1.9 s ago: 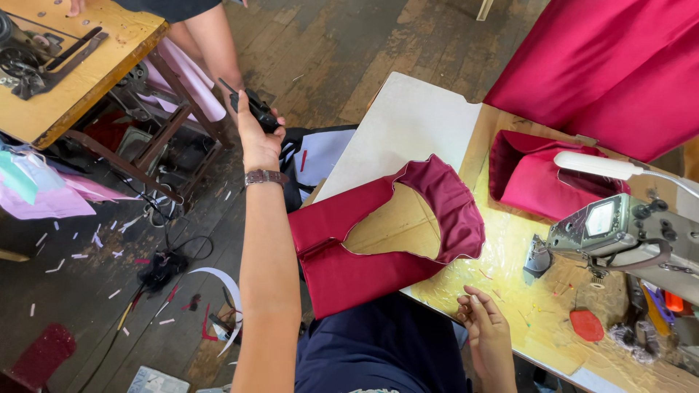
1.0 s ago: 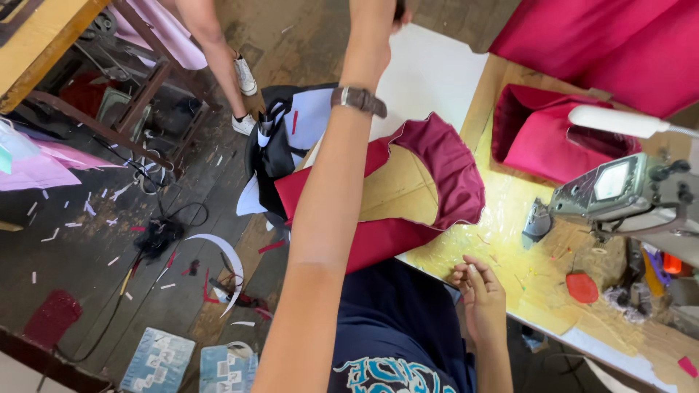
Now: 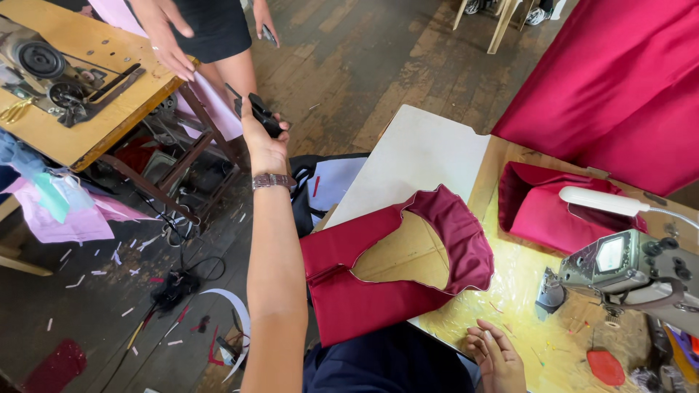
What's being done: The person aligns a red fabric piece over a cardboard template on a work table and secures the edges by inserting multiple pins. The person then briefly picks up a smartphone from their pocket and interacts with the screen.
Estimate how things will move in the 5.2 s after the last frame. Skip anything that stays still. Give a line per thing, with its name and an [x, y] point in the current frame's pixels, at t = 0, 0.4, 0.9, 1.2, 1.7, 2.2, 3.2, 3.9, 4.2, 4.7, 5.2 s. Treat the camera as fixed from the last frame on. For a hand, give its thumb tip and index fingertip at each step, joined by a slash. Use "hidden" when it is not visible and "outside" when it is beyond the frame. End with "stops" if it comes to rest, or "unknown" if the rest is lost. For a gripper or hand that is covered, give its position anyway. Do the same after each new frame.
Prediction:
black walkie-talkie: [262, 115] [242, 103] [228, 73] [215, 50] [212, 54] [217, 75] hidden hidden hidden hidden hidden
red fabric piece with white-stitched edge: [377, 298] [377, 298] [377, 298] [377, 298] [377, 298] [377, 298] [377, 298] [355, 297] [346, 289] [344, 280] [389, 298]
brown cardboard template: [407, 254] [407, 254] [407, 254] [407, 254] [407, 254] [407, 254] [407, 254] [418, 256] [412, 254] [413, 266] [427, 259]
left hand: [242, 98]/[262, 110] [221, 83]/[245, 97] [205, 55]/[235, 67] [205, 37]/[213, 37] [228, 54]/[205, 50] [232, 73]/[216, 69] [335, 267]/[308, 256] [434, 320]/[424, 266] [423, 320]/[423, 265] [407, 328]/[412, 271] [434, 291]/[410, 223]
right hand: [486, 336]/[479, 323] [488, 334]/[481, 321] [488, 334]/[480, 322] [489, 336]/[482, 323] [491, 337]/[485, 325] [493, 338]/[488, 326] [485, 339]/[479, 330] [560, 366]/[565, 359] [529, 352]/[536, 343] [471, 330]/[518, 308] [473, 316]/[520, 293]

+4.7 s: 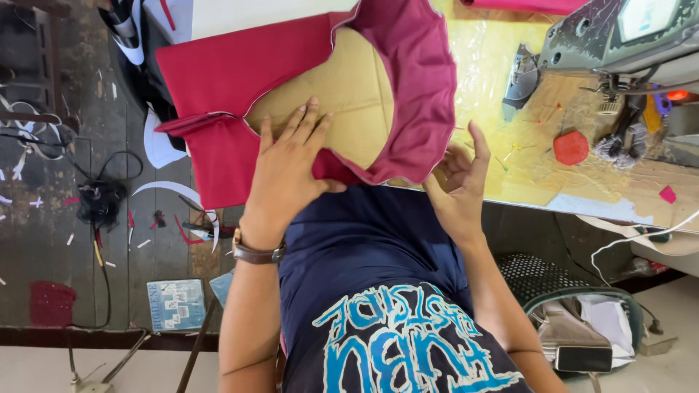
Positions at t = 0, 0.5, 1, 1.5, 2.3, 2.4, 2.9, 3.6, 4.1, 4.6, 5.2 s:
red fabric piece with white-stitched edge: [246, 158] [311, 164] [333, 171] [336, 161] [331, 159] [330, 153] [327, 168] [327, 168] [325, 166] [326, 168] [333, 156]
brown cardboard template: [333, 104] [348, 89] [365, 110] [355, 92] [349, 82] [350, 78] [352, 98] [352, 98] [352, 96] [350, 98] [348, 89]
left hand: [343, 193]/[331, 117] [365, 138]/[301, 42] [367, 154]/[323, 88] [362, 132]/[308, 78] [360, 126]/[303, 85] [359, 124]/[302, 83] [359, 140]/[312, 90] [375, 139]/[320, 85] [372, 140]/[321, 80] [361, 138]/[322, 80] [370, 132]/[324, 81]
right hand: [419, 167]/[474, 125] [419, 154]/[478, 106] [403, 164]/[419, 124] [400, 146]/[421, 104] [388, 149]/[416, 104] [387, 148]/[416, 105] [385, 164]/[414, 125] [392, 154]/[415, 127] [388, 150]/[404, 124] [379, 147]/[387, 126] [408, 141]/[414, 119]

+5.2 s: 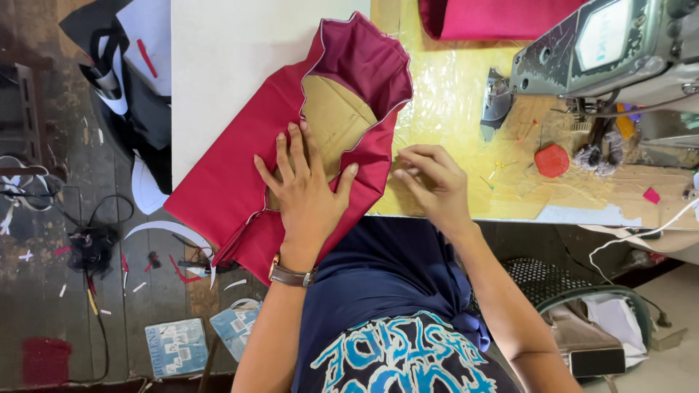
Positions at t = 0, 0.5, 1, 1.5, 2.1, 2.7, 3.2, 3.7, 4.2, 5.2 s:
red fabric piece with white-stitched edge: [322, 191] [310, 193] [309, 190] [322, 190] [315, 195] [316, 195] [315, 194] [310, 196] [309, 195] [302, 195]
brown cardboard template: [331, 126] [329, 125] [328, 123] [329, 126] [321, 124] [319, 122] [316, 120] [314, 121] [312, 122] [308, 121]
left hand: [355, 167]/[306, 124] [354, 167]/[303, 124] [346, 167]/[306, 125] [352, 160]/[310, 127] [355, 164]/[342, 158] [352, 170]/[345, 171] [346, 163]/[357, 151] [357, 164]/[357, 153] [352, 157]/[334, 123] [348, 156]/[342, 129]
right hand: [393, 173]/[397, 153] [375, 172]/[377, 146] [372, 176]/[367, 159] [406, 146]/[404, 121] [371, 161]/[365, 132] [359, 162]/[358, 150] [363, 152]/[360, 147] [371, 157]/[367, 151] [372, 159]/[370, 127] [357, 143]/[354, 140]

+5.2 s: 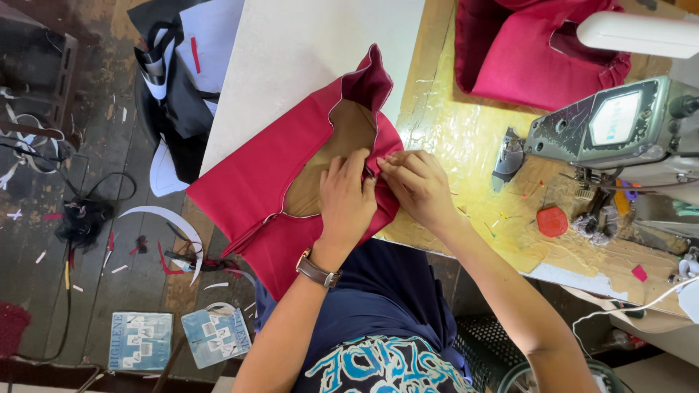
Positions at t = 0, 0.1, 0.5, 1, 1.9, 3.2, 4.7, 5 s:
red fabric piece with white-stitched edge: [322, 207] [324, 207] [323, 210] [323, 208] [323, 213] [388, 227] [373, 238] [381, 227]
brown cardboard template: [342, 142] [343, 141] [343, 144] [348, 143] [347, 148] [376, 164] [374, 173] [375, 175]
left hand: [370, 180]/[371, 155] [370, 181]/[372, 160] [373, 177]/[382, 163] [373, 186]/[386, 176] [375, 185]/[378, 186] [333, 172]/[324, 154] [319, 156]/[333, 109] [311, 157]/[334, 120]
right hand: [383, 170]/[381, 167] [383, 175]/[380, 170] [393, 158]/[404, 122] [394, 167]/[392, 139] [391, 174]/[396, 146] [438, 170]/[446, 145] [417, 174]/[424, 135] [419, 168]/[422, 137]

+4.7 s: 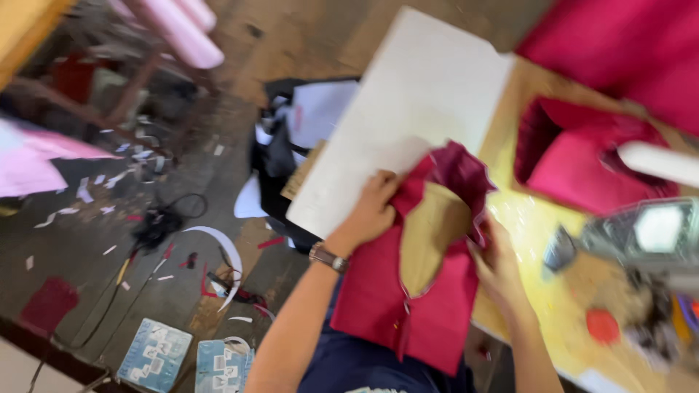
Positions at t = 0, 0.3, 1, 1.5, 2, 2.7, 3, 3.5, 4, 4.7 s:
brown cardboard template: [431, 231] [429, 236] [429, 238] [432, 237] [431, 246] [423, 254] [426, 257] [425, 264] [430, 259] [433, 252]
left hand: [388, 208]/[408, 173] [381, 207]/[407, 182] [384, 215]/[422, 192] [384, 212]/[430, 162] [388, 213]/[430, 199] [386, 219]/[443, 200] [404, 233]/[444, 199] [434, 245]/[444, 202] [436, 242]/[442, 198] [455, 269]/[439, 200]
right hand: [468, 242]/[480, 209] [470, 238]/[476, 212] [465, 248]/[479, 202] [466, 246]/[466, 201] [475, 243]/[462, 208] [457, 243]/[457, 211] [456, 248]/[458, 214] [458, 250]/[453, 223] [465, 242]/[478, 219] [464, 257]/[462, 238]

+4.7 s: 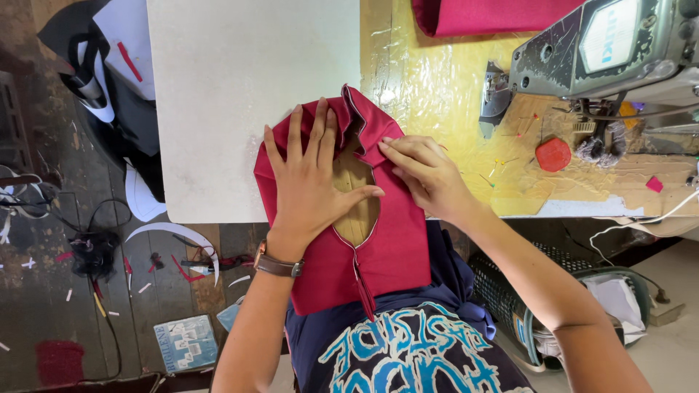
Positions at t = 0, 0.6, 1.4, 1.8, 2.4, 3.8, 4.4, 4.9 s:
red fabric piece with white-stitched edge: [366, 240] [365, 234] [359, 235] [357, 236] [355, 240] [353, 233] stops
brown cardboard template: [354, 186] [352, 182] [346, 196] [345, 200] [341, 209] [338, 204] stops
left hand: [386, 191]/[334, 114] [383, 182]/[329, 111] [369, 167]/[326, 138] [364, 167]/[334, 125] [366, 169]/[324, 110] [365, 172]/[323, 126] [363, 168]/[319, 119] [360, 174]/[319, 118]
right hand: [392, 169]/[380, 150] [385, 173]/[382, 143] [397, 151]/[382, 144] [388, 149]/[379, 130] [383, 145]/[364, 140] [383, 153]/[357, 73] [387, 96]/[360, 90] [366, 96]/[334, 78]

